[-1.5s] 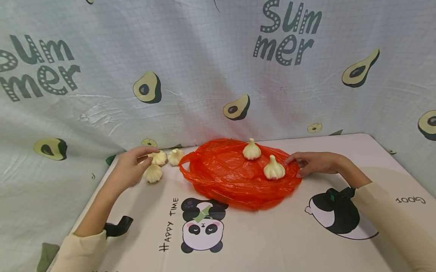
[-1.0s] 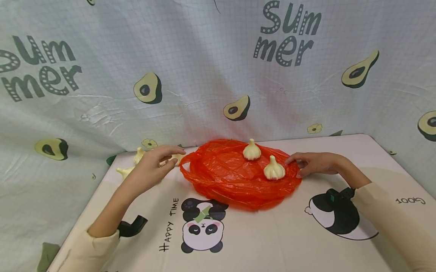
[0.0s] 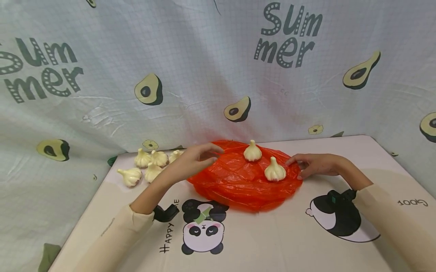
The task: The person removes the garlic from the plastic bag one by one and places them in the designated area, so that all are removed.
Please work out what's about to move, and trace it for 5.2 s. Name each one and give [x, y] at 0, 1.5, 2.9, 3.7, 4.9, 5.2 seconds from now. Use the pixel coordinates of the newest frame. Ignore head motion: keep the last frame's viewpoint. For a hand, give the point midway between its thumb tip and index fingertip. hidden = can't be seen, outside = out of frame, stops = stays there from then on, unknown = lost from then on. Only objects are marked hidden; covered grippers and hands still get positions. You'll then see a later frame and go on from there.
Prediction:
white garlic bulb: [253, 153] [253, 153] [253, 157] [238, 163] [206, 184] [201, 186]
left hand: [218, 158] [243, 137] [255, 152] [239, 158] [207, 179] [202, 181]

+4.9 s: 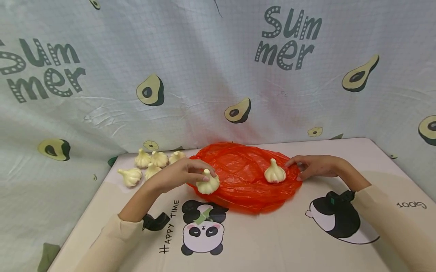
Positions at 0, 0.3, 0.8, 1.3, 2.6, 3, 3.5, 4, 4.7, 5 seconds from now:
white garlic bulb: [208, 184] [203, 185] [192, 187] [186, 187] [170, 182] [170, 180] [169, 177] [169, 175] stops
left hand: [209, 179] [204, 180] [193, 181] [185, 181] [170, 177] [170, 176] [170, 173] [172, 170] stops

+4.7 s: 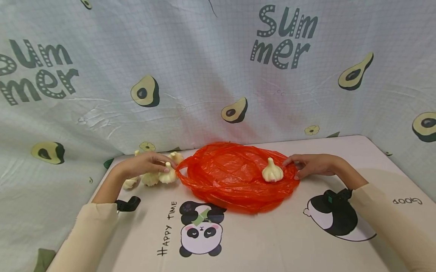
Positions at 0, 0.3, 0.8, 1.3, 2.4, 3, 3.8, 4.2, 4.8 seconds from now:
left hand: [170, 171] [171, 172] [170, 170] [171, 168] [201, 165] [230, 169] [259, 156] [271, 155] [276, 166]

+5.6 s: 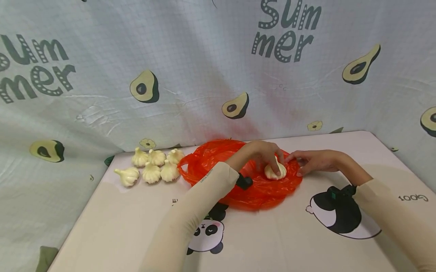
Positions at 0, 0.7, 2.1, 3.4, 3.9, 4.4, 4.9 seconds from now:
white garlic bulb: [275, 171] [273, 171] [264, 173] [218, 176] [206, 180] [197, 184] [176, 189]
left hand: [279, 171] [276, 173] [267, 174] [221, 176] [208, 179] [198, 182] [176, 187]

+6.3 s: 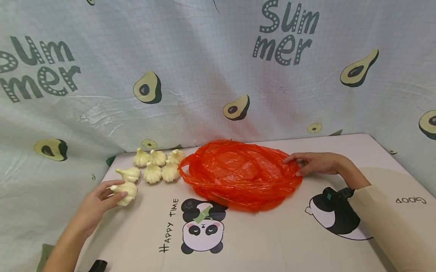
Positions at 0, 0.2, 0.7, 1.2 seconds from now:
white garlic bulb: [125, 193] [120, 195] stops

